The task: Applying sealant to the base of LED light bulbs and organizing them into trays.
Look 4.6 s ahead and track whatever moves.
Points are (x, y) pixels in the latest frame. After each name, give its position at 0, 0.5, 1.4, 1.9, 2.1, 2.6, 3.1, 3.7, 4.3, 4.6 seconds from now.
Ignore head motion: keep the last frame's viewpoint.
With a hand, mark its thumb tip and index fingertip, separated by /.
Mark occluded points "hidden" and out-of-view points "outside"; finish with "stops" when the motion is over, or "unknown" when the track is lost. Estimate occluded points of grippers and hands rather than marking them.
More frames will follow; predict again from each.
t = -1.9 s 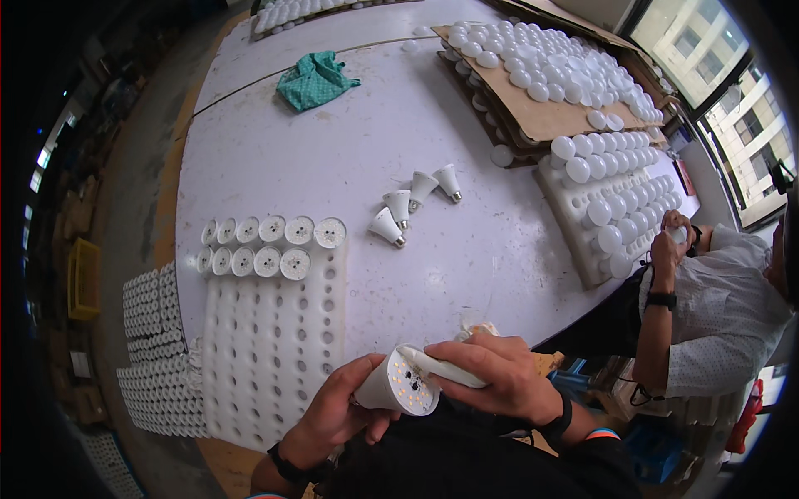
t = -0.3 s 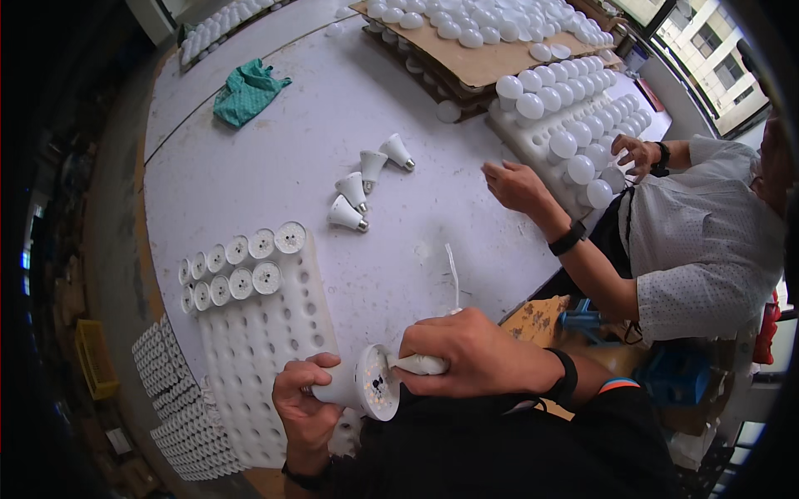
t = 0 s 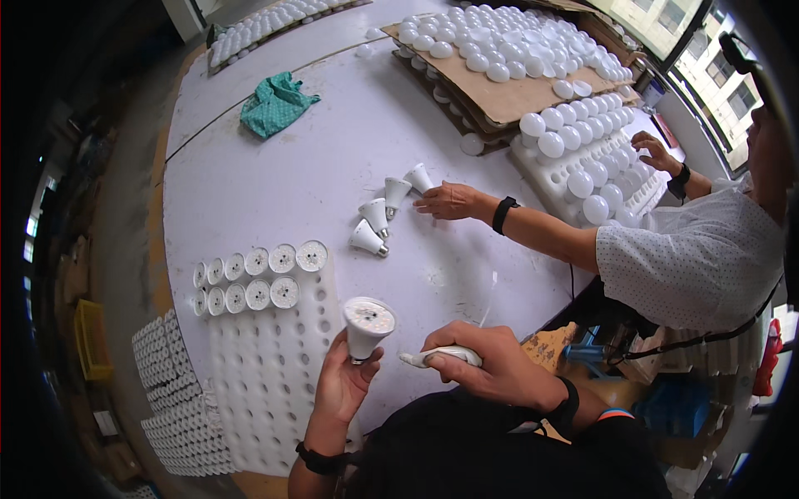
white sealant tube: (452, 357) (459, 339) (447, 353) (442, 378) (434, 378) (433, 378) (431, 379) (446, 381) (473, 349) (431, 328)
white LED bulb body: (366, 329) (398, 255) stops
white LED bulb body: (285, 293) (285, 293) (337, 346) (392, 393) (394, 396) (389, 392) (386, 388) (389, 392) (439, 256) (439, 256)
left hand: (341, 344)/(355, 326) (389, 306)/(386, 293) (314, 342)/(354, 335) (350, 376)/(393, 377) (351, 377)/(395, 379) (343, 383)/(381, 374) (342, 405)/(353, 386) (346, 411)/(349, 402) (402, 298)/(400, 286) (436, 384)/(439, 346)
right hand: (431, 366)/(429, 351) (439, 355)/(433, 336) (437, 360)/(425, 333) (433, 381)/(419, 356) (434, 382)/(414, 357) (438, 378)/(417, 358) (431, 384)/(434, 371) (426, 391)/(436, 377) (460, 355)/(444, 354) (416, 302)/(404, 328)

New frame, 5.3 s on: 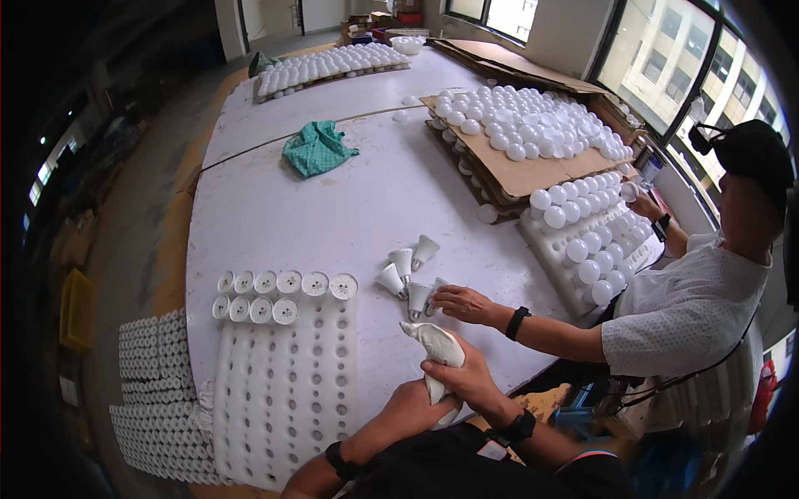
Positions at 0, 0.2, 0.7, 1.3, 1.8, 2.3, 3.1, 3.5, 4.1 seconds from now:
white sealant tube: (439, 356) (451, 349) (490, 325) (480, 334) (491, 356) (482, 384) (458, 393) (459, 393) (460, 403)
white LED bulb body: (343, 287) (343, 287) (343, 287) (362, 326) (387, 374) (423, 393) (423, 401) (429, 391) (428, 392)
left hand: (452, 402)/(442, 388) (415, 397)/(415, 369) (341, 309)/(331, 299) (344, 305)/(333, 298) (344, 367)/(383, 373) (380, 383)/(417, 391) (376, 386)/(411, 391) (381, 403)/(393, 380) (384, 430)/(379, 416)
right hand: (423, 368)/(425, 334) (438, 357)/(432, 336) (507, 311)/(474, 312) (477, 326)/(453, 324) (488, 370)/(461, 353) (466, 395)/(462, 359) (461, 402)/(450, 369) (464, 396)/(458, 375) (454, 409)/(463, 391)

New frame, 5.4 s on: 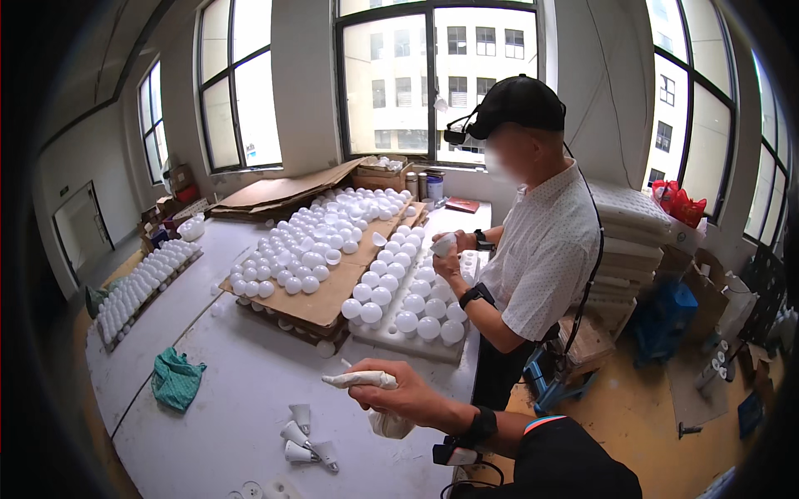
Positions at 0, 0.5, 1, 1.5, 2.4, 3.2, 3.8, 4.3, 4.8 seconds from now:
white sealant tube: (372, 383) (369, 463) (380, 486) outside outside (383, 498) (394, 464) (385, 470) (388, 473)
white LED bulb body: hidden hidden outside outside outside outside (364, 471) (301, 456) (301, 456)
left hand: outside outside outside outside outside outside (361, 484)/(357, 478) unknown
right hand: (352, 395)/(341, 384) (359, 479)/(342, 466) (378, 497)/(348, 485) outside/(342, 493) outside/(354, 492) outside/(373, 497) (386, 478)/(379, 472) (374, 485)/(372, 483) (380, 485)/(375, 482)

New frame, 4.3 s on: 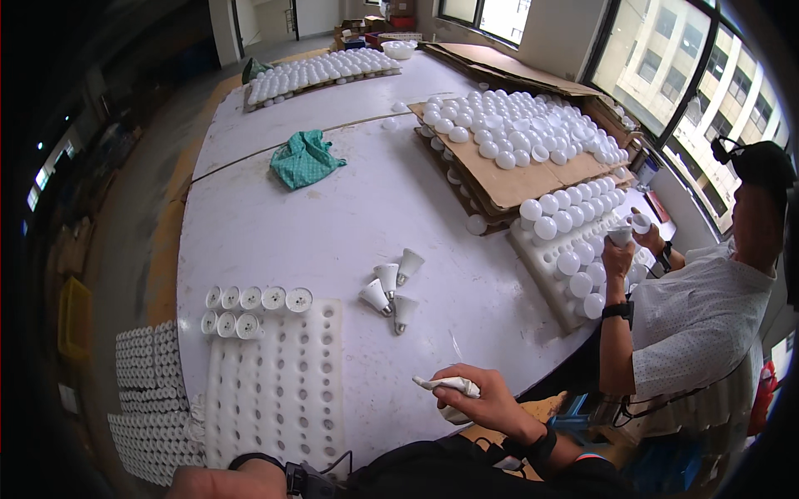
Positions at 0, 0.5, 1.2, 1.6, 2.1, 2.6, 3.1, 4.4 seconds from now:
white sealant tube: (456, 388) (456, 393) (453, 395) (463, 379) (447, 367) (438, 382) (428, 423) (424, 423)
white LED bulb body: (298, 299) (298, 299) (298, 299) (298, 299) (301, 306) (318, 370) (380, 432) (378, 425)
right hand: (434, 394)/(430, 388) (439, 398)/(434, 390) (436, 400)/(431, 391) (442, 386)/(437, 370) (430, 371)/(426, 358) (422, 389)/(417, 364) (424, 423)/(410, 400) (426, 421)/(422, 409)

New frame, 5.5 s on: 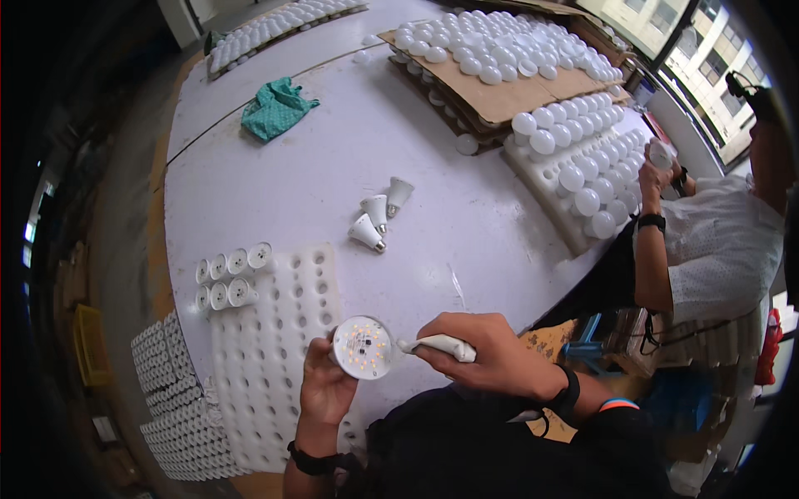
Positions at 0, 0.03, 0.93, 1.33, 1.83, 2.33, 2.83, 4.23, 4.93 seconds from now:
white sealant tube: (447, 347) (449, 336) (439, 312) (422, 319) (452, 360) (446, 370) (443, 369) (454, 372) (475, 313)
white LED bulb body: (361, 348) (362, 331) (392, 256) (392, 256) (392, 256) (392, 256) (392, 256) hidden hidden
white LED bulb body: (240, 292) (240, 292) (240, 292) (245, 294) (363, 364) (393, 383) (397, 386) (392, 382) (385, 302)
left hand: (340, 365)/(333, 350) (348, 349)/(346, 332) (270, 306)/(257, 304) (258, 290)/(257, 285) (313, 358)/(355, 350) (350, 357)/(394, 367) (362, 360)/(401, 377) (360, 402)/(358, 406) (374, 308)/(381, 302)
right hand: (423, 363)/(423, 348) (428, 350)/(425, 336) (418, 318)/(414, 308) (405, 325)/(395, 319) (434, 368)/(424, 340) (449, 370)/(421, 344) (451, 370)/(420, 344) (435, 378)/(442, 366) (458, 320)/(452, 303)

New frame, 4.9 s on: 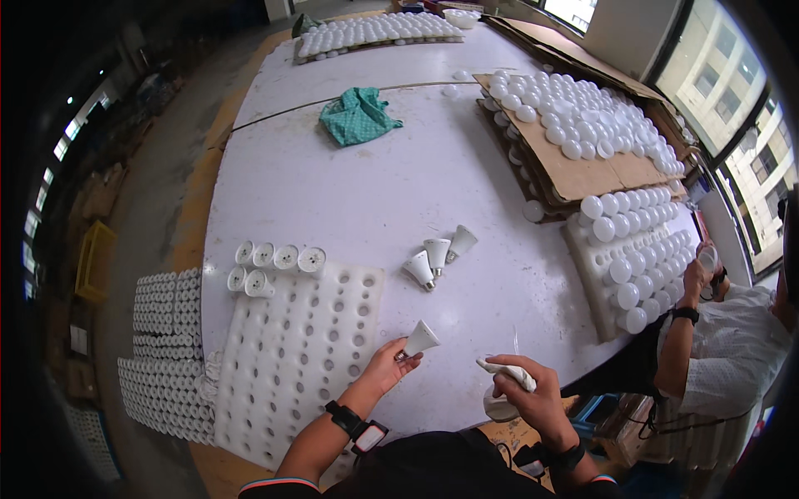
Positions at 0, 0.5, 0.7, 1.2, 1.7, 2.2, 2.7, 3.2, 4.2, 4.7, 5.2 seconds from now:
white sealant tube: (511, 377) (497, 358) (479, 367) (482, 387) (485, 418) (474, 427) (471, 423) (473, 424) (506, 382) (478, 367) (471, 375)
white LED bulb body: (418, 341) (434, 295) stops
white LED bulb body: (312, 261) (312, 261) (305, 266) (342, 337) (431, 427) (444, 445) (456, 440) (473, 437) (435, 352) (455, 286) (455, 286)
left hand: (403, 341)/(410, 337) (328, 293)/(314, 286) (319, 279)/(305, 270) (309, 323)/(341, 329) (376, 389)/(416, 405) (391, 397)/(423, 418) (381, 410)/(405, 398) (382, 432)/(394, 414) (426, 343)/(431, 341) (311, 309)/(306, 303) (280, 293)/(270, 290)
right hand: (494, 379)/(491, 362) (480, 358)/(476, 345) (465, 371)/(457, 353) (466, 395)/(461, 374) (476, 417)/(476, 393) (477, 428)/(464, 402) (478, 424)/(470, 405) (468, 426)/(473, 411) (492, 378)/(488, 374) (466, 367)/(465, 358) (464, 368)/(460, 361)

